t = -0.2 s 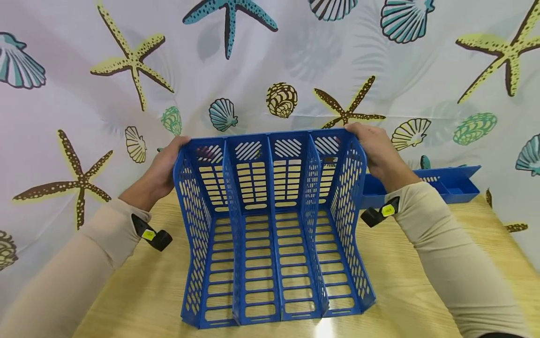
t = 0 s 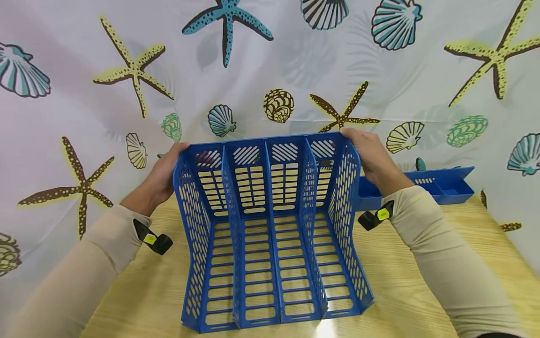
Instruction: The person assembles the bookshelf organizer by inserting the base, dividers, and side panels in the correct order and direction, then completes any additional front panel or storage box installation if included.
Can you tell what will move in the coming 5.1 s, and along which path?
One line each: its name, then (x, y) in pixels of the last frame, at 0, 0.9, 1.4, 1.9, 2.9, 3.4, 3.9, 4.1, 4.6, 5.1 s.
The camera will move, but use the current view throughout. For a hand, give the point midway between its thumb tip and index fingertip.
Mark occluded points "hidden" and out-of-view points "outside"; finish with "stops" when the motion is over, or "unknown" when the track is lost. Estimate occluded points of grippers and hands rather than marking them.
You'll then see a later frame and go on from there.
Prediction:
blue slotted file organizer: (272, 228) (270, 230) (272, 227) (268, 219) (265, 206) (265, 205) (262, 208) (262, 207) (262, 204) (262, 202)
long blue compartment tray: (417, 187) (413, 188) (417, 195) (403, 203) (376, 218) (367, 224) (358, 226) (355, 224) (356, 220) (355, 218)
left hand: (200, 149) (194, 159) (196, 185) (192, 193) (228, 165) (245, 169) (247, 177) (248, 178) (249, 179) (248, 183)
right hand: (336, 134) (378, 184) (380, 209) unknown

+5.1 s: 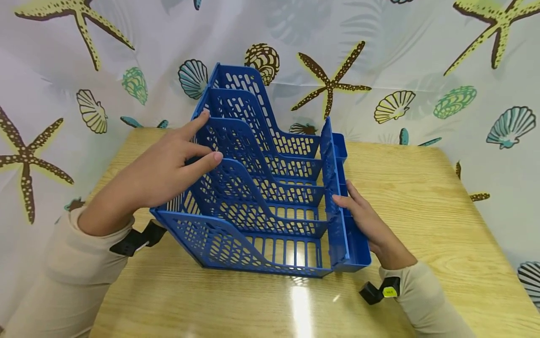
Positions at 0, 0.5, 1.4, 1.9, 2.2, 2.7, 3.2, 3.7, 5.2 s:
left hand: (226, 159) (225, 163) (229, 195) stops

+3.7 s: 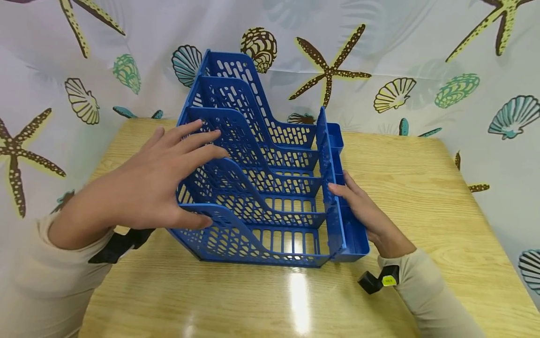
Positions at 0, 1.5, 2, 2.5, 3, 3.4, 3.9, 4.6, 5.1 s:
left hand: (226, 188) (238, 150) unknown

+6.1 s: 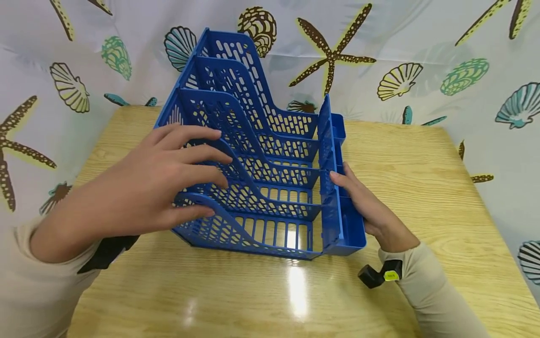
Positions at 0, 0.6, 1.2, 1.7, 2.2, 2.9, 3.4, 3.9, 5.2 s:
left hand: (223, 202) (224, 201) (223, 202) (226, 200) (214, 87) (221, 90) (221, 94) (220, 97) unknown
right hand: (335, 163) (334, 164) (336, 165) (336, 162) (336, 163) (335, 167) (335, 166) (335, 163) (331, 152)

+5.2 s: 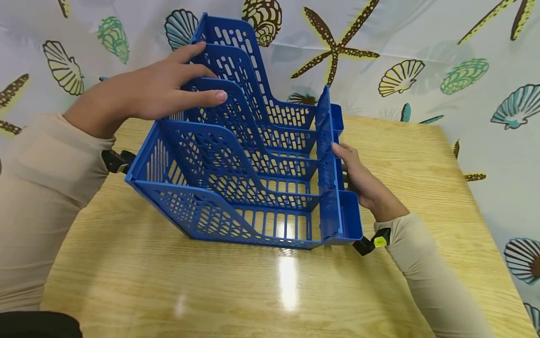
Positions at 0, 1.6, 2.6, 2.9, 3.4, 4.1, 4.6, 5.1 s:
blue slotted file organizer: hidden hidden (229, 143) (225, 145) (226, 145) (221, 144) stops

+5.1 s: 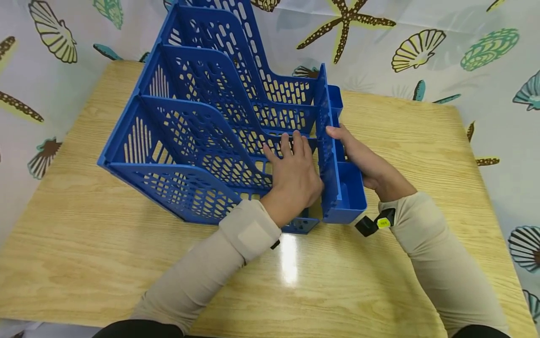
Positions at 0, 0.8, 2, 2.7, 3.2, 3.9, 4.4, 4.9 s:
left hand: (312, 153) (310, 155) (315, 156) (309, 205) (312, 202) (313, 202) (303, 221) (291, 220)

